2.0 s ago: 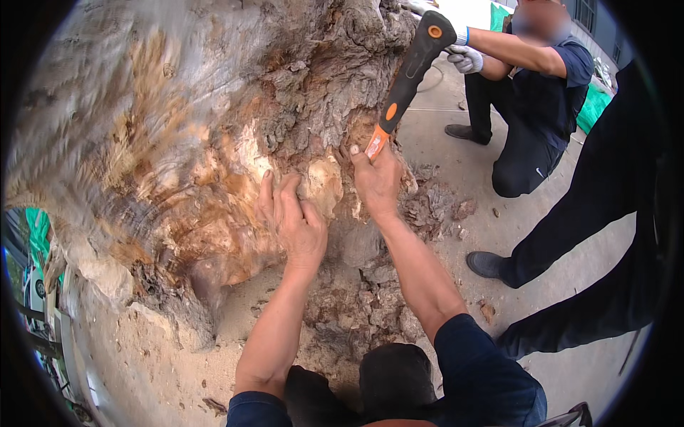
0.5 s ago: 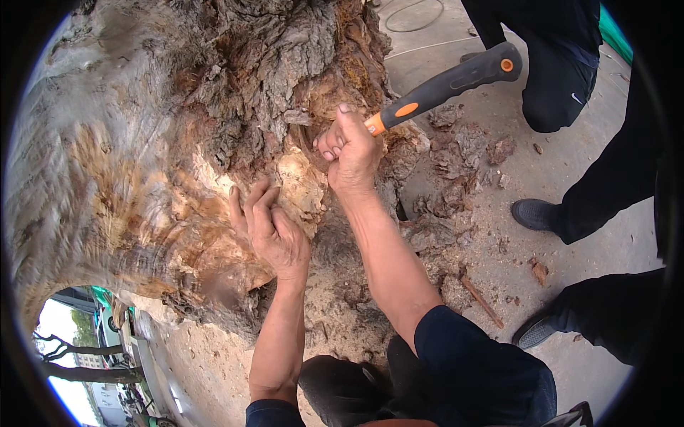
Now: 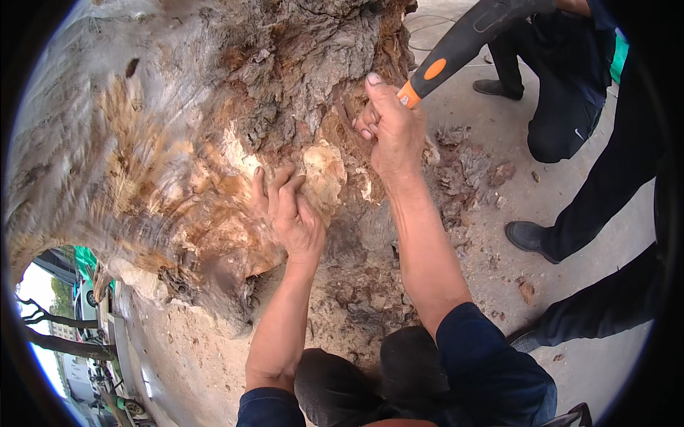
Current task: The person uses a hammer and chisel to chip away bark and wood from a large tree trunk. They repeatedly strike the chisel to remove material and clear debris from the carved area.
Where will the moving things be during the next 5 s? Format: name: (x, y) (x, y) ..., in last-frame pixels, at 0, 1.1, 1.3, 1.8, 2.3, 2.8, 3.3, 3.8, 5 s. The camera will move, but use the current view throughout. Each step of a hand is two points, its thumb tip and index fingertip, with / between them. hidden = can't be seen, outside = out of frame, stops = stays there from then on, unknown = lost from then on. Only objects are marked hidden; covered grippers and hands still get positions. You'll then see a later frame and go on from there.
claw hammer with orange and black handle: (425, 77) (431, 267) (428, 269) (420, 293) (447, 275) (453, 258) (424, 212) (432, 184) (443, 181)
left hand: (292, 194)/(302, 183) (365, 230)/(374, 208) (371, 212)/(380, 187) (410, 276)/(412, 278) (423, 325)/(434, 290) (326, 225)/(331, 207) (303, 175)/(310, 160) (298, 182)/(303, 165) (310, 184)/(324, 175)
right hand: (370, 78)/(380, 113) (428, 284)/(433, 295) (425, 286)/(434, 300) (427, 293)/(429, 288) (445, 270)/(437, 267) (459, 242)/(447, 257) (411, 215)/(425, 214) (416, 190)/(429, 183) (435, 185)/(446, 180)

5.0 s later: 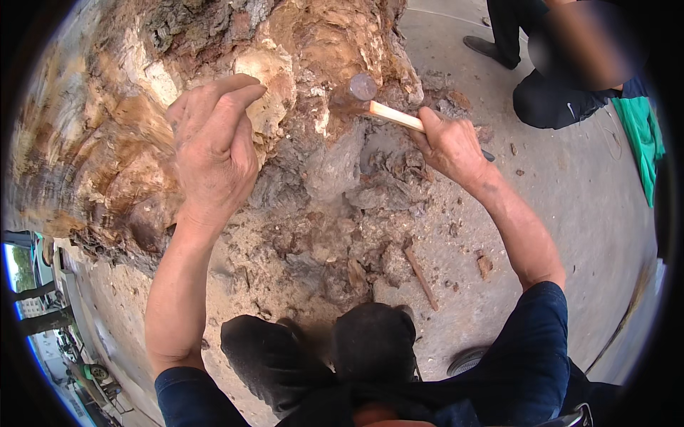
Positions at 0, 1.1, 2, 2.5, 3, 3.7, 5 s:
claw hammer with orange and black handle: (423, 127) (449, 195) (403, 173) (394, 173) (408, 164) (446, 161) (397, 224)
right hand: (412, 130)/(427, 127) (440, 198)/(447, 195) (390, 168)/(401, 175) (379, 166)/(388, 175) (394, 164)/(405, 168) (432, 169)/(441, 171) (385, 232)/(385, 222)

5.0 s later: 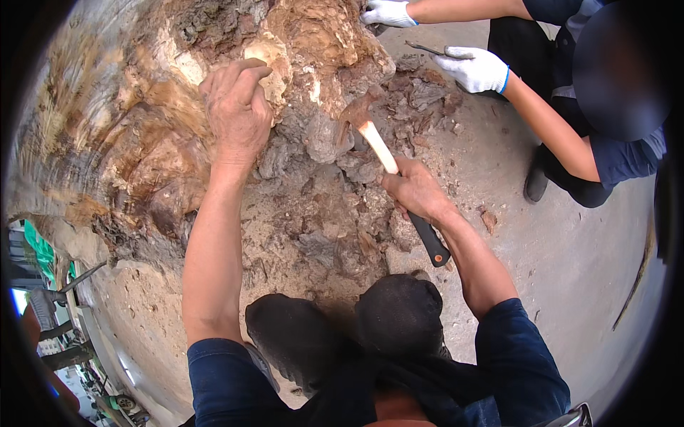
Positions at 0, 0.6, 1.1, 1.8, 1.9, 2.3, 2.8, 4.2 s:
claw hammer with orange and black handle: (393, 173) (406, 236) (404, 255) (404, 263) (404, 263) (402, 264) (404, 264) (380, 169)
left hand: (253, 78)/(267, 71) (330, 133)/(340, 106) (332, 143)/(341, 116) (330, 127)/(333, 95) (317, 87)/(316, 53) (323, 100)/(329, 68) (333, 149)/(341, 133) (392, 237)/(392, 228)
right hand: (384, 179)/(384, 176) (400, 234)/(399, 237) (398, 257)/(398, 257) (397, 266)/(402, 267) (397, 267)/(402, 268) (396, 270)/(403, 270) (398, 270)/(404, 270) (362, 180)/(365, 177)

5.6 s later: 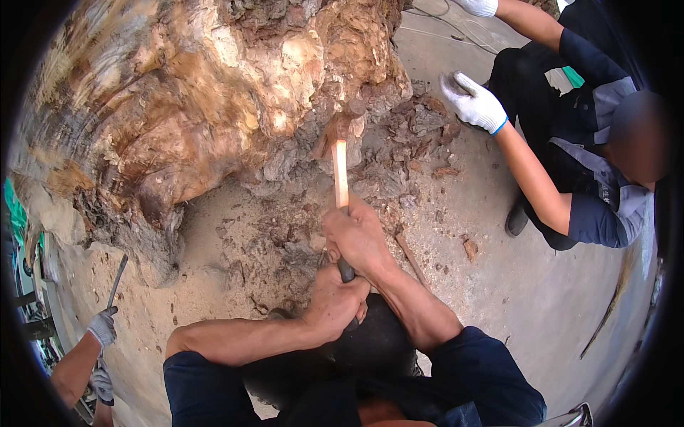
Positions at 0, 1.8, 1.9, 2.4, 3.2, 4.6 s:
claw hammer with orange and black handle: (342, 203) (329, 175) (330, 176) (323, 167) (328, 186) (296, 187)
left hand: (372, 275)/(365, 286) (324, 240)/(320, 248) (325, 241)/(321, 248) (318, 232)/(313, 240) (320, 253)/(317, 257) (298, 233)/(296, 234)
right hand: (326, 209)/(329, 213) (308, 178)/(312, 179) (308, 177)/(312, 179) (303, 169)/(307, 172) (306, 192)/(308, 196) (280, 190)/(285, 192)

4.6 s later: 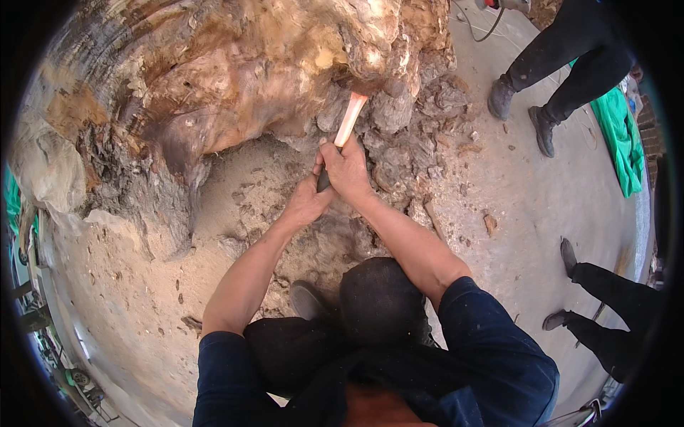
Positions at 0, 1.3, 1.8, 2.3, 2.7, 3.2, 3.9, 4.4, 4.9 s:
claw hammer with orange and black handle: (340, 142) (370, 158) (414, 185) (422, 217) (432, 257) (430, 279) (432, 287) (430, 287) (410, 294)
left hand: (338, 191)/(334, 193) (382, 223)/(378, 230) (333, 125)/(338, 96) (328, 133)/(339, 112) (338, 176)/(351, 163) (339, 210)/(346, 202) (353, 187)/(362, 169) (319, 243)/(323, 238) (340, 278)/(342, 269)
right hand: (324, 144)/(328, 146) (350, 165)/(356, 167) (399, 189)/(399, 188) (413, 219)/(417, 217) (422, 258)/(424, 259) (424, 281)/(424, 278) (428, 309)/(431, 307) (422, 317)/(421, 316) (413, 319)/(415, 319)

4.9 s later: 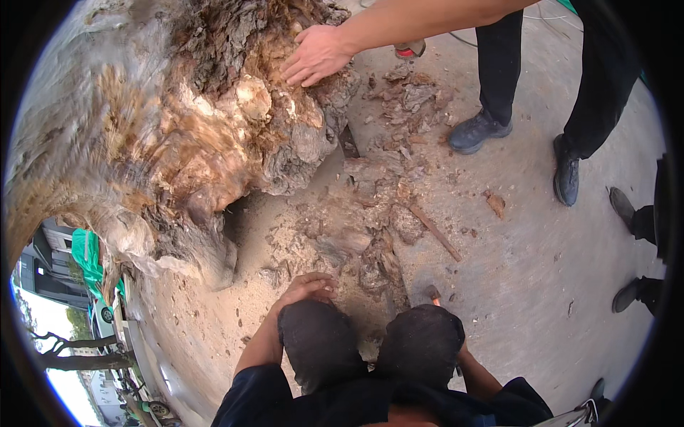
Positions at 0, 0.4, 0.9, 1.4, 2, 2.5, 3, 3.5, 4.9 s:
left hand: (323, 284)/(332, 278) (319, 280)/(323, 273) (395, 291)/(404, 273) (391, 297)/(399, 279) (385, 303)/(391, 289) (384, 300)/(385, 292) (383, 297)/(388, 292) (387, 302)/(393, 295) (388, 302)/(387, 299)
right hand: (441, 326)/(445, 326) (440, 324)/(445, 323) (437, 326)/(444, 325) (439, 326)/(448, 324) (438, 325)/(447, 325) (440, 325)/(448, 324) (442, 326)/(450, 320) (442, 327)/(452, 313) (447, 329)/(452, 329)

